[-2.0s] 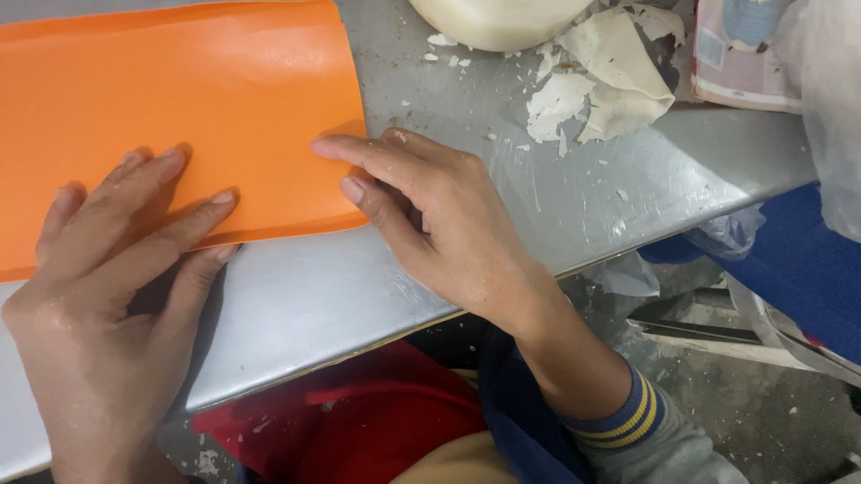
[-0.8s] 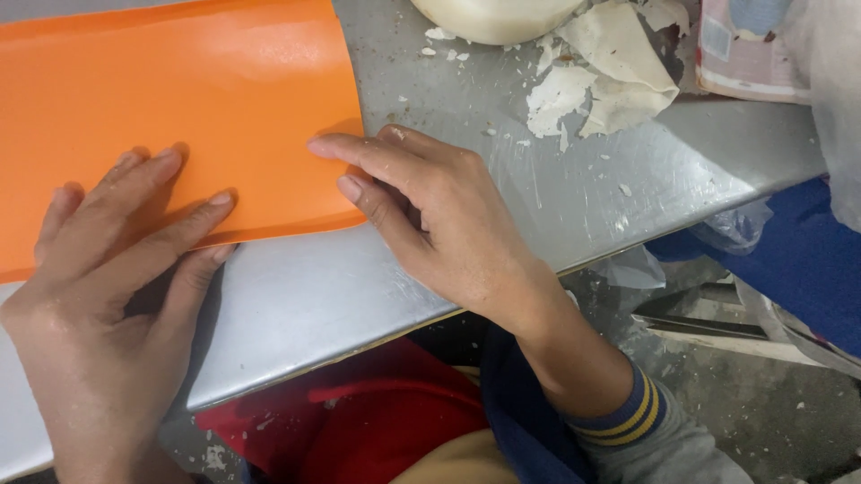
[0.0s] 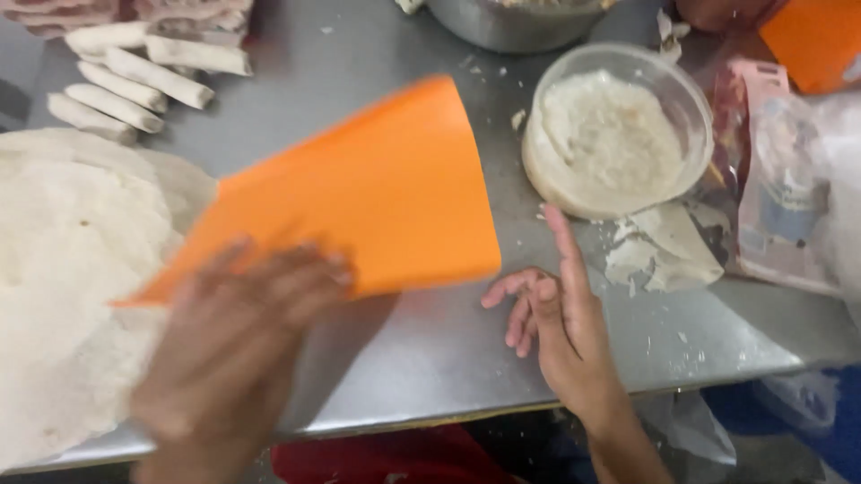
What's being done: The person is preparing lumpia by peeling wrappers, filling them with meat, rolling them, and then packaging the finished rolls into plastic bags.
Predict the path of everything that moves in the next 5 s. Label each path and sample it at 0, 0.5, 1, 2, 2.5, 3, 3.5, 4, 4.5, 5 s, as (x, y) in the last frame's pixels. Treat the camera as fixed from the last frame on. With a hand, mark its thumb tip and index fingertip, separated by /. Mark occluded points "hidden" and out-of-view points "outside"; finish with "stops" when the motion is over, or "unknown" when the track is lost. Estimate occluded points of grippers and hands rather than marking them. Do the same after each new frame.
orange plastic sheet: (352, 208) outside outside stops
thin round lumpia wrapper: hidden hidden (47, 254) (443, 334) (450, 256) (613, 249) (404, 229) (410, 278) stops
thin round lumpia wrapper: hidden hidden hidden (415, 323) (364, 289) (236, 279) (62, 265) stops
left hand: (299, 295)/(337, 258) outside outside (360, 370)/(335, 307) (252, 345)/(307, 297) unknown
right hand: (536, 284)/(548, 209) (494, 278)/(507, 215) (488, 268)/(474, 229) (392, 394)/(394, 358) (518, 275)/(514, 240) (649, 243)/(612, 233) (520, 228)/(496, 230) (524, 297)/(473, 278) (525, 290)/(476, 276) (528, 291)/(478, 277)

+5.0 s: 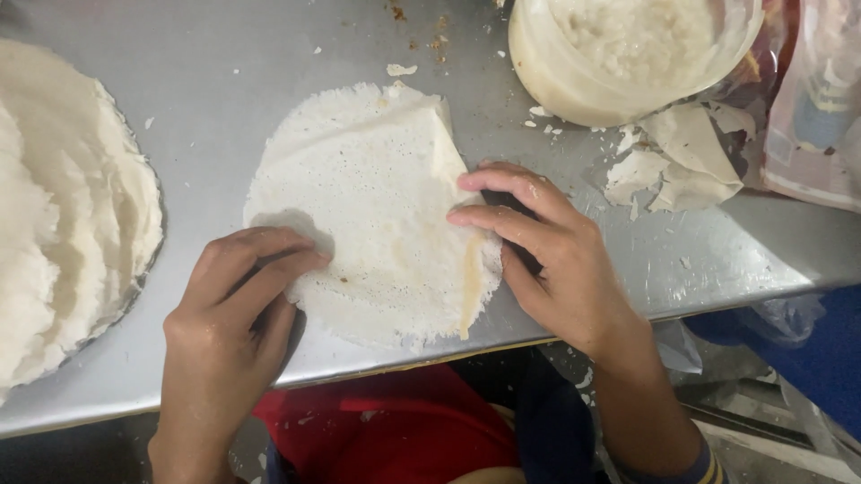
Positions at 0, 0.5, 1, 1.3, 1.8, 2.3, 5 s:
thin round lumpia wrapper: (374, 215) (371, 213) (371, 215) (366, 236) (333, 200) (324, 250) (326, 251)
left hand: (265, 289)/(320, 264) (264, 291)/(319, 264) (267, 286)/(319, 265) (308, 323)/(345, 315) (162, 277)/(196, 250) (415, 324)/(411, 308) unknown
right hand: (512, 230)/(452, 217) (509, 229)/(449, 217) (508, 232)/(449, 218) (489, 260)/(441, 237) (549, 147)/(435, 153) outside/(566, 16) outside

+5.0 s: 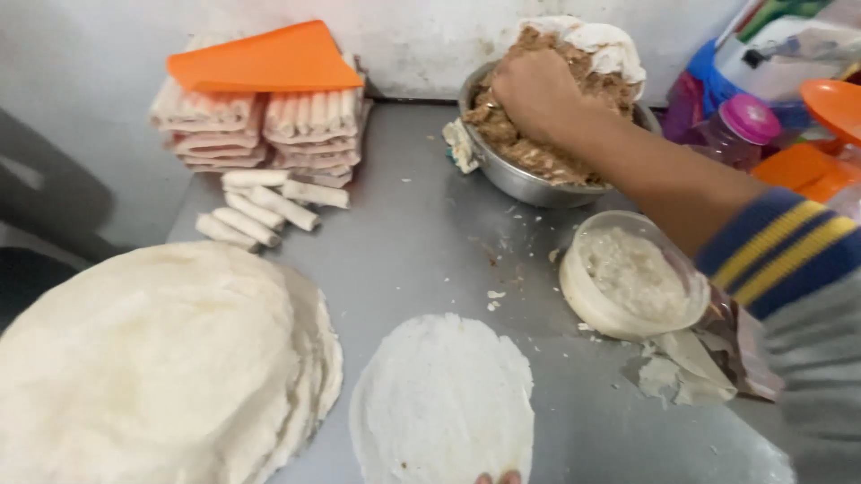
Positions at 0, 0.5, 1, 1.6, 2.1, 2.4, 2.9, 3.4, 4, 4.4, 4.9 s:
thin round lumpia wrapper: (441, 403) (441, 403) (441, 403) (441, 403) (441, 403) (441, 403) (441, 403) (441, 403) (433, 371) (436, 392) (418, 383)
metal fork: hidden (532, 143) (504, 422) (488, 439) (495, 410) (600, 147) (649, 170) (615, 173) stops
right hand: (517, 91)/(524, 99) (566, 138)/(563, 153) (518, 377)/(510, 386) (511, 415)/(503, 420) (518, 393)/(511, 398) (619, 151)/(599, 154) (586, 171)/(578, 182) (504, 296)/(479, 300) (466, 436)/(449, 425) (485, 424)/(472, 412) (500, 424)/(463, 424)

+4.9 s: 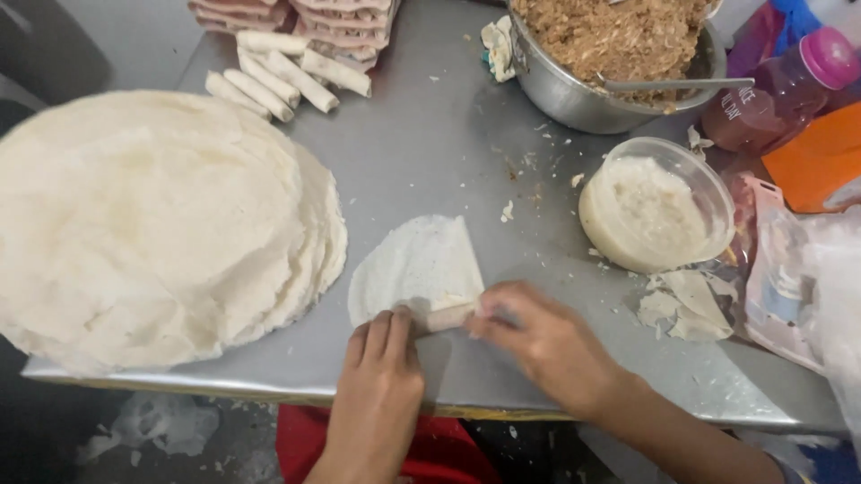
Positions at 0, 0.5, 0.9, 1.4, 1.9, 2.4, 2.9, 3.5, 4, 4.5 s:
thin round lumpia wrapper: (424, 285) (434, 274) (439, 273) (436, 254) (430, 245) (437, 219) (371, 167) stops
left hand: (403, 362)/(406, 321) (436, 335)/(443, 303) (434, 288)/(441, 270) (440, 283)/(435, 254) (405, 243)/(404, 227) (429, 229)/(439, 213) (381, 201)/(393, 171) (516, 78)/(516, 41) (275, 107)/(255, 85) (223, 272)/(228, 253)
right hand: (500, 332)/(465, 325) (454, 319)/(447, 300) (449, 277)/(446, 286) (448, 255)/(441, 259) (453, 227)/(444, 232) (453, 216)/(448, 213) (505, 195)/(497, 166) (489, 213)/(473, 195) (460, 228)/(450, 214) (433, 330)/(438, 213)

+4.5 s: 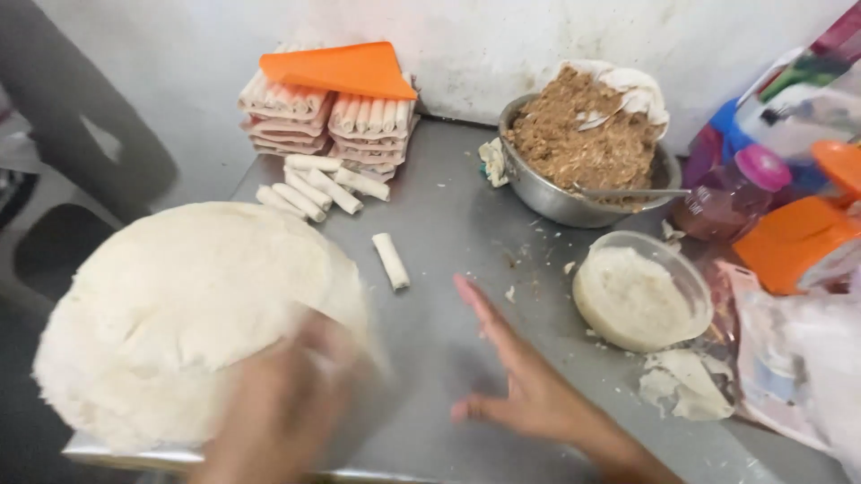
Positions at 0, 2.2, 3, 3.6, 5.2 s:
thin round lumpia wrapper: (229, 316) (462, 391) stops
metal fork: (630, 194) (552, 143) (592, 210) (525, 385) hidden
portion of meat filling: hidden hidden (541, 197) (473, 426) (480, 423)
left hand: (274, 353)/(281, 336) (484, 453)/(483, 446) (484, 480)/(481, 449) (476, 448)/(469, 405) (478, 441)/(476, 409)
right hand: (458, 403)/(457, 299) (572, 140)/(579, 138) (605, 215)/(594, 217) (533, 382)/(539, 390) unknown

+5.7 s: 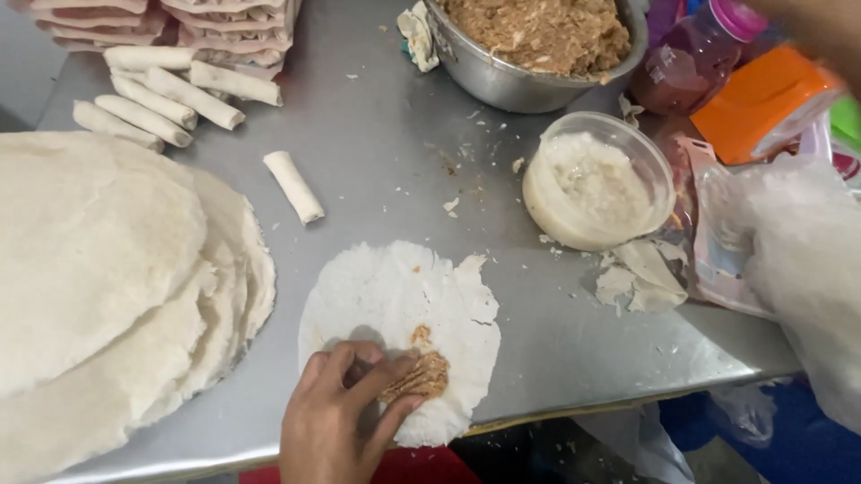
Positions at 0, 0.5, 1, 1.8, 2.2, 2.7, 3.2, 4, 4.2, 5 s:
thin round lumpia wrapper: (400, 339) (400, 339) (400, 339) (393, 321) (395, 318) (389, 315) (391, 303) (381, 280) (383, 276) (365, 190)
portion of meat filling: (418, 375) (422, 380) (419, 415) hidden hidden hidden hidden hidden hidden hidden
left hand: (419, 396)/(409, 359) (426, 404)/(415, 364) (415, 444)/(444, 417) (356, 386)/(361, 369) (368, 400)/(369, 367) (391, 386)/(393, 340) (380, 323)/(382, 321) (354, 283)/(364, 285) (341, 277)/(351, 258) (374, 195)/(355, 173)

